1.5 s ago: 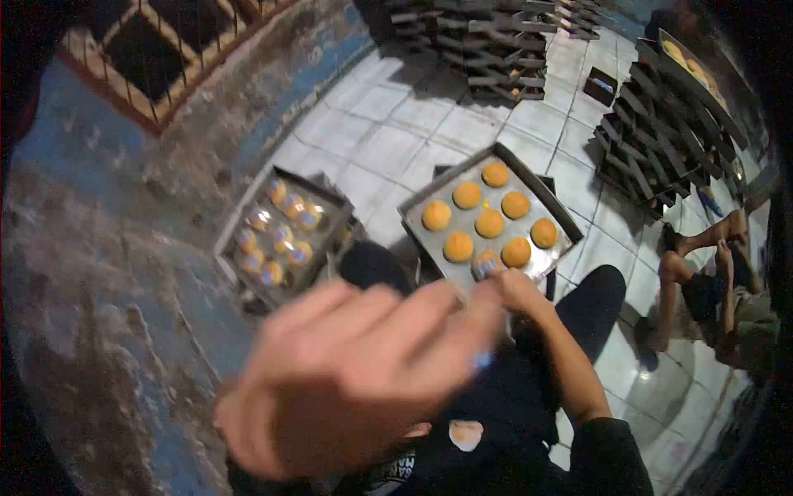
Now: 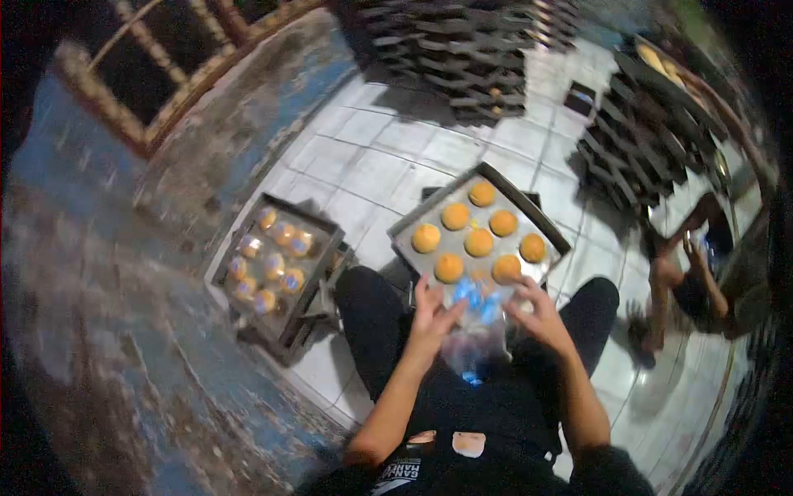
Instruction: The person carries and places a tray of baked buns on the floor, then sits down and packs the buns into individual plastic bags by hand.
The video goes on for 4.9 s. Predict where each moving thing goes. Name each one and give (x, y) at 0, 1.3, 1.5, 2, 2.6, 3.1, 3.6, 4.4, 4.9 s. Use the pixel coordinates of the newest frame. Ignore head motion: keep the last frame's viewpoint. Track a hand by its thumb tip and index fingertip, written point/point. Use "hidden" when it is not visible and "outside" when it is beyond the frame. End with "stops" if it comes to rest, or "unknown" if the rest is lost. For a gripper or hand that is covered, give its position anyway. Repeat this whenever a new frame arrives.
round golden bun: (506, 268) (498, 257) (492, 232) (472, 308) (465, 290) (417, 289) (358, 322) (400, 357) (407, 351)
clear plastic bag with blue label: (475, 301) (415, 281) (424, 283) (452, 364) (465, 298) (424, 288) (368, 319) (409, 364) (411, 352)
left hand: (462, 299)/(442, 275) (410, 272)/(410, 272) (416, 275)/(417, 276) (444, 345)/(455, 315) (426, 304)/(433, 297) (383, 280)/(399, 258) (325, 327)/(358, 305) (357, 344)/(355, 348) (382, 367)/(382, 374)
right hand: (506, 306)/(508, 307) (495, 264)/(512, 246) (495, 233)/(493, 220) (481, 331)/(479, 282) (469, 323)/(467, 312) (421, 358)/(426, 347) (385, 336)/(379, 321) (407, 317)/(409, 313) (424, 344)/(425, 340)

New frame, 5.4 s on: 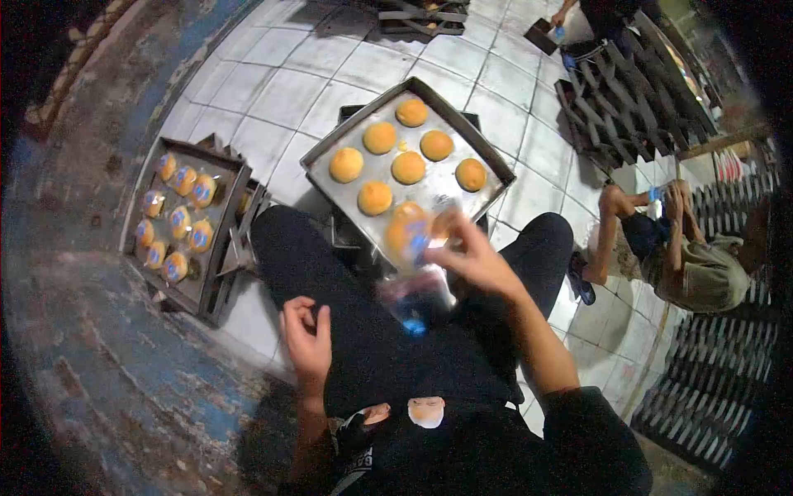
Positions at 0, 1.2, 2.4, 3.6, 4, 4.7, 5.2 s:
round golden bun: (409, 236) (449, 202) stops
round golden bun: (374, 197) (374, 197) (369, 199) (389, 328) (337, 252) (277, 274) (314, 296)
clear plastic bag with blue label: (413, 238) (450, 203) stops
clear plastic bag with blue label: hidden hidden (308, 263) (412, 331) (342, 256) (274, 273) (313, 290)
left hand: (323, 309)/(311, 304) (361, 308)/(342, 277) (286, 279)/(286, 277) (403, 370)/(412, 310) (287, 261)/(319, 224) (222, 298)/(258, 259) (284, 315)/(272, 298)
right hand: (429, 254)/(437, 232) (412, 319)/(425, 304) (362, 201)/(374, 180) (437, 356)/(410, 332) (376, 377)/(363, 359) (318, 324)/(306, 308) (315, 296)/(316, 285)

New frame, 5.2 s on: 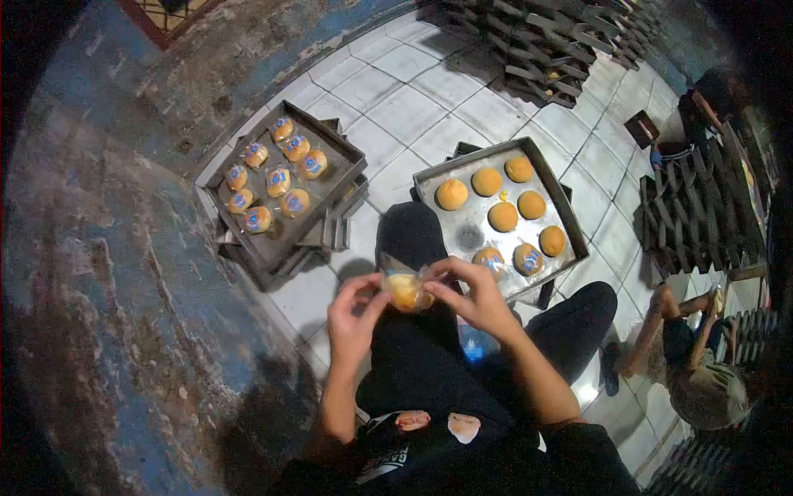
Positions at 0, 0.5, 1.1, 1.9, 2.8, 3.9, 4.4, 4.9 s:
round golden bun: (406, 291) (416, 314) (415, 321) (471, 234) stops
round golden bun: (551, 241) (551, 241) (551, 241) (551, 241) (551, 241) (545, 249) (496, 337) (473, 268)
clear plastic bag with blue label: (406, 286) (417, 314) (415, 322) (472, 235) stops
clear plastic bag with blue label: hidden hidden hidden hidden (510, 284) (494, 259) (532, 358) (496, 279)
left hand: (385, 295)/(378, 277) (375, 299)/(371, 307) (393, 327)/(385, 325) (400, 301)/(396, 299) (474, 295)/(477, 299) (464, 279)/(462, 271) (482, 358)/(496, 328) (436, 244)/(470, 235)
right hand: (431, 286)/(432, 278) (449, 284)/(447, 283) (447, 327)/(440, 306) (493, 297)/(499, 285) (557, 268)/(574, 271) (537, 269)/(545, 227) (520, 360)/(514, 321) (466, 344)/(464, 327)

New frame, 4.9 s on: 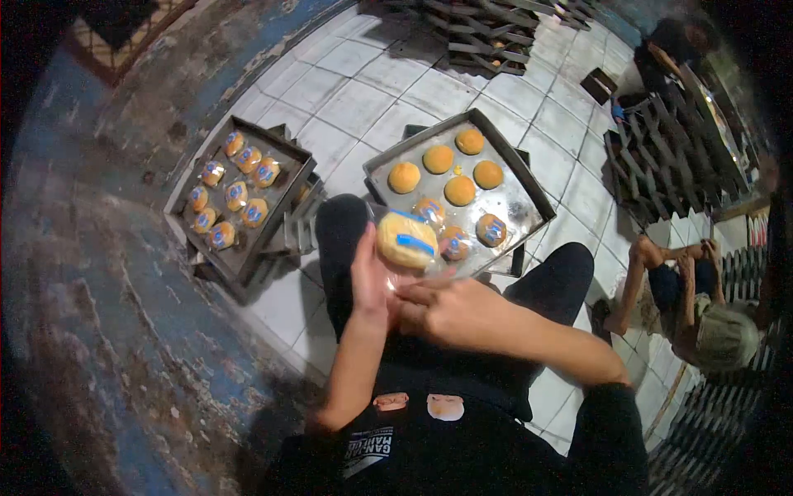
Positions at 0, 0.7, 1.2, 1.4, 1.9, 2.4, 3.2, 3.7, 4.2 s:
round golden bun: (406, 241) (330, 239) (365, 281) (368, 282) (371, 284) (379, 301) (532, 205) (524, 208) (524, 208)
clear plastic bag with blue label: (410, 244) (335, 237) (370, 280) (372, 280) (375, 284) (380, 300) (532, 205) (525, 208) (525, 208)
left hand: (368, 224)/(405, 210) (275, 245)/(319, 213) (330, 285)/(327, 271) (336, 281)/(329, 271) (325, 297)/(321, 301) (354, 316)/(351, 319) (346, 306)/(333, 295) (404, 300)/(386, 271) (403, 289)/(386, 259)
right hand: (415, 320)/(410, 303) (388, 304)/(385, 281) (371, 267)/(372, 259) (371, 264)/(372, 257) (391, 269)/(393, 263) (400, 297)/(395, 287) (512, 226)/(517, 215) (462, 317)/(466, 315) (451, 319)/(445, 314)

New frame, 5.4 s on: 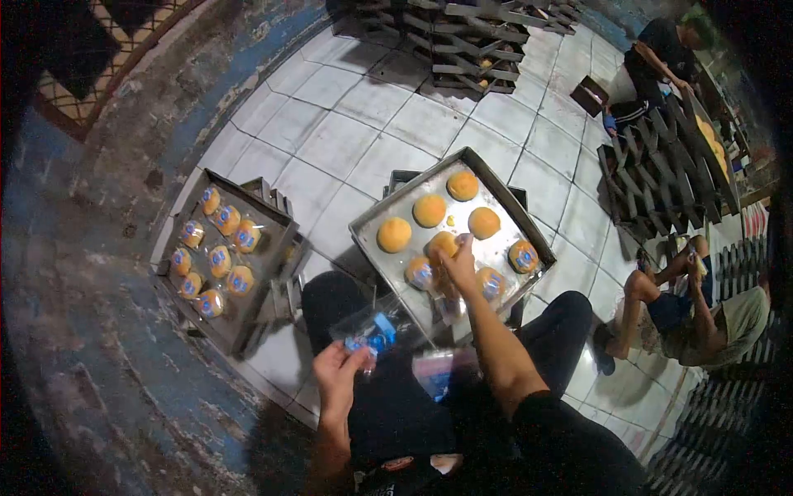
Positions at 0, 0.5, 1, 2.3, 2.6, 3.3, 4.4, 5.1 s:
round golden bun: (442, 246) (439, 336) (427, 436) (323, 355) (327, 389) (373, 391) (461, 251) (460, 259)
clear plastic bag with blue label: (373, 334) (383, 340) (437, 423) (323, 343) (330, 382) (374, 386) (460, 249) (460, 260)
left hand: (363, 347)/(360, 343) (380, 366)/(378, 353) (425, 463)/(443, 426) (266, 387)/(302, 354) (296, 420)/(302, 390) (325, 414)/(324, 418) (352, 397)/(335, 391) (396, 405)/(379, 383)
right hand: (438, 248)/(457, 238) (448, 377)/(446, 308) (465, 489)/(438, 453) (396, 448)/(389, 437) (356, 432)/(351, 423) (387, 394)/(389, 385) (466, 283)/(481, 257) (466, 396)/(470, 392)

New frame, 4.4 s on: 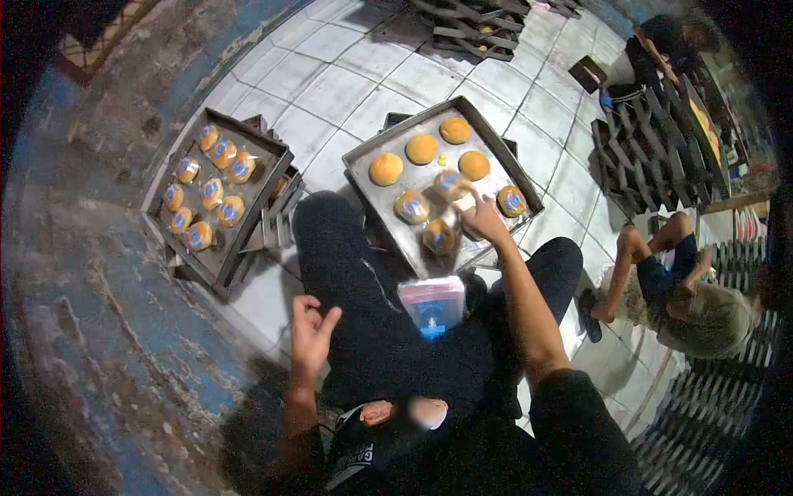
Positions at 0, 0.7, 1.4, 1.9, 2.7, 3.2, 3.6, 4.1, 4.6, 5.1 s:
round golden bun: (473, 165) (473, 165) (473, 165) (458, 159) (416, 313) (434, 263) (361, 254) (295, 270) (339, 292) (360, 321)
clear plastic bag with blue label: hidden hidden (388, 247) (365, 244) (426, 336) (436, 270) (365, 262) (291, 270) (335, 287) (358, 324)
left hand: (335, 311)/(318, 304) (382, 308)/(365, 285) (369, 259)/(367, 251) (355, 258)/(352, 261) (408, 352)/(418, 306) (408, 295)/(381, 253) (313, 244)/(349, 214) (244, 272)/(291, 236) (316, 302)/(305, 283) (314, 307)/(309, 314)
right hand: (455, 210)/(471, 187) (453, 324)/(457, 321) (466, 190)/(467, 178) (454, 158)/(471, 150) (450, 339)/(435, 288) (452, 288)/(461, 278) (384, 364)/(376, 335) (373, 329)/(365, 309) (360, 286)/(362, 274) (379, 280)/(381, 275)

